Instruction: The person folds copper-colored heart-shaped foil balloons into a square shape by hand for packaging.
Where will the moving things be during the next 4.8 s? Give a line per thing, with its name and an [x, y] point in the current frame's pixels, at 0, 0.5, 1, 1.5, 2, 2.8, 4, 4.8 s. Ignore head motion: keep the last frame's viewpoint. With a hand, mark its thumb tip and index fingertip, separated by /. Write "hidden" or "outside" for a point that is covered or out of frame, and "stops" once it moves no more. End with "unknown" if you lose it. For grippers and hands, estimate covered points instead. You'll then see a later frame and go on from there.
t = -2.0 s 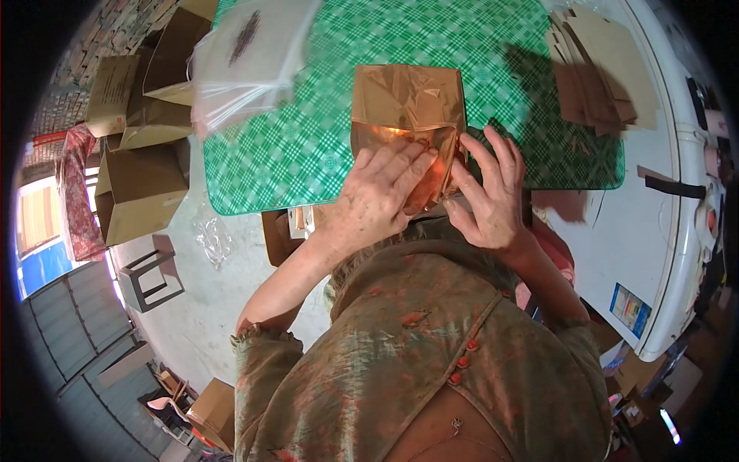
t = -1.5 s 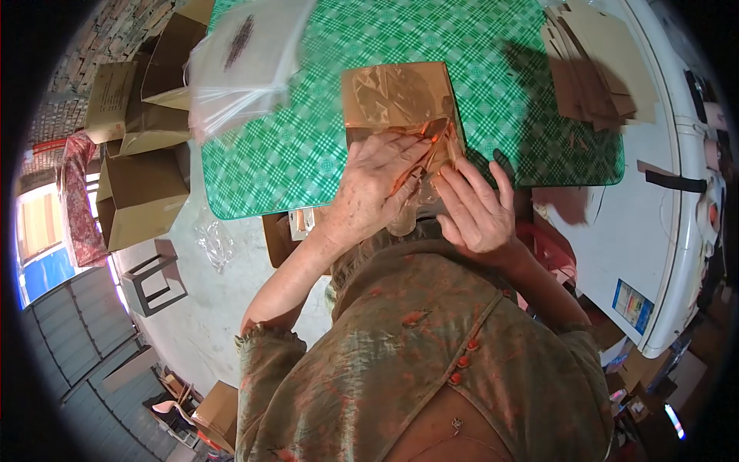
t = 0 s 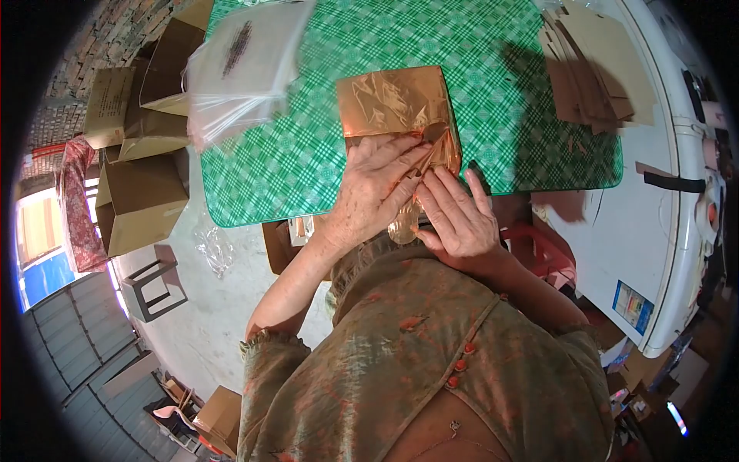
left hand: [415, 178]/[422, 147] [425, 203]/[432, 155] [428, 190]/[433, 155] [420, 187]/[438, 157] [422, 190]/[436, 159] [412, 175]/[423, 141] [424, 123]/[450, 90] [426, 122]/[451, 94]
right hand: [423, 229]/[424, 186] [416, 235]/[420, 202] [414, 236]/[418, 200] [447, 246]/[438, 228] [453, 182]/[447, 155] [450, 183]/[444, 157] [458, 170]/[451, 145] [463, 157]/[456, 131]

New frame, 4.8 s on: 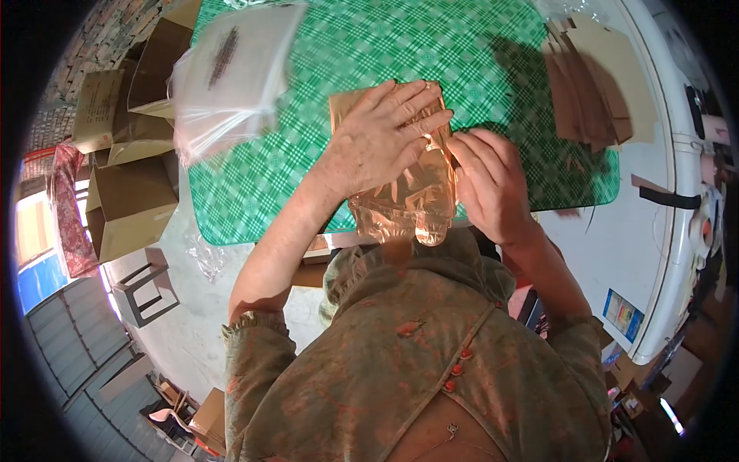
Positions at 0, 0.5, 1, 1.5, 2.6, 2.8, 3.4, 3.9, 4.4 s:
left hand: [422, 142]/[450, 112] [424, 143]/[449, 105] [426, 148]/[449, 103] [424, 142]/[448, 102] [425, 146]/[450, 113] [428, 151]/[452, 117] [427, 155]/[451, 121] [432, 158]/[452, 121] [433, 163]/[453, 120]
right hand: [460, 179]/[454, 154] [485, 192]/[477, 168] [470, 216]/[462, 197] [452, 226]/[452, 201] [420, 243]/[429, 228] [422, 245]/[423, 225] [445, 241]/[446, 217] [445, 232]/[439, 201] [443, 236]/[437, 206]

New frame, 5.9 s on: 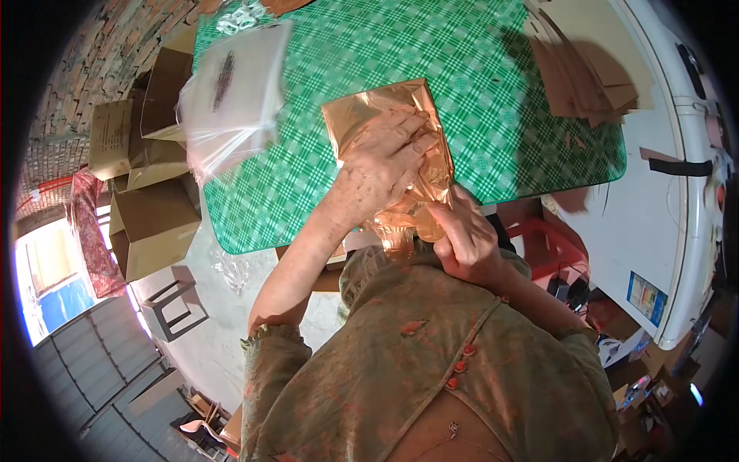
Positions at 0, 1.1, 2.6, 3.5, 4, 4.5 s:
left hand: [415, 160]/[434, 136] [417, 160]/[433, 136] [412, 167]/[423, 146] [397, 137]/[383, 95] [408, 135]/[373, 90] [368, 138]/[332, 98]
right hand: [447, 227]/[436, 203] [451, 180]/[448, 165] [392, 100]/[384, 61] [387, 98]/[386, 60] [384, 104]/[387, 62] [382, 104]/[386, 64]

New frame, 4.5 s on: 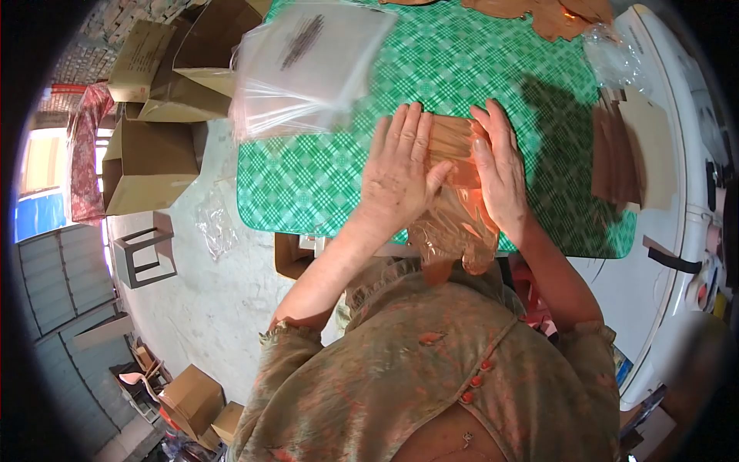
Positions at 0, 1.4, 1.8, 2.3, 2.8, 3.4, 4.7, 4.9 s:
copper foil balloon: [453, 188] [459, 198] [460, 191] [459, 173] [461, 164] stops
left hand: [444, 162]/[425, 111] [450, 168]/[468, 130] [452, 169]/[471, 130] [406, 240]/[423, 184] [422, 195]/[419, 183] [420, 178]/[412, 177] [423, 198]/[416, 189] [424, 188]/[414, 183]
right hand: [477, 139]/[487, 102] [488, 243]/[479, 221] [491, 234]/[482, 219] [495, 224]/[489, 210] [494, 187]/[502, 185] [501, 195]/[514, 174] [494, 222]/[502, 220] [495, 212]/[503, 217]

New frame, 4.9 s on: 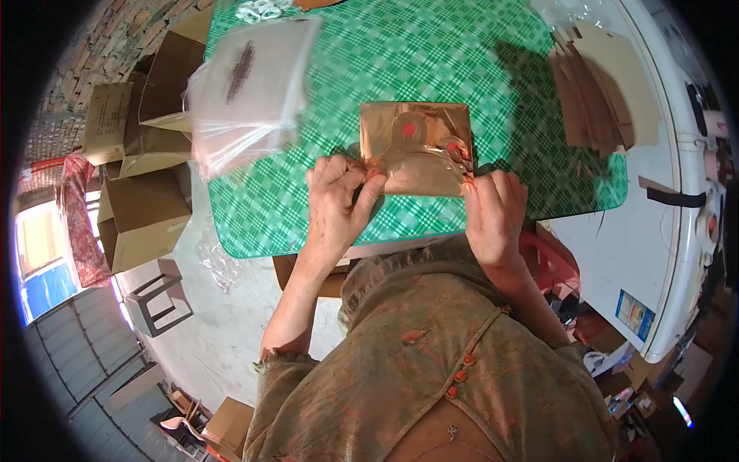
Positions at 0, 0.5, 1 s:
left hand: [382, 183]/[371, 180] [376, 170]/[368, 175] [375, 168]/[361, 170]

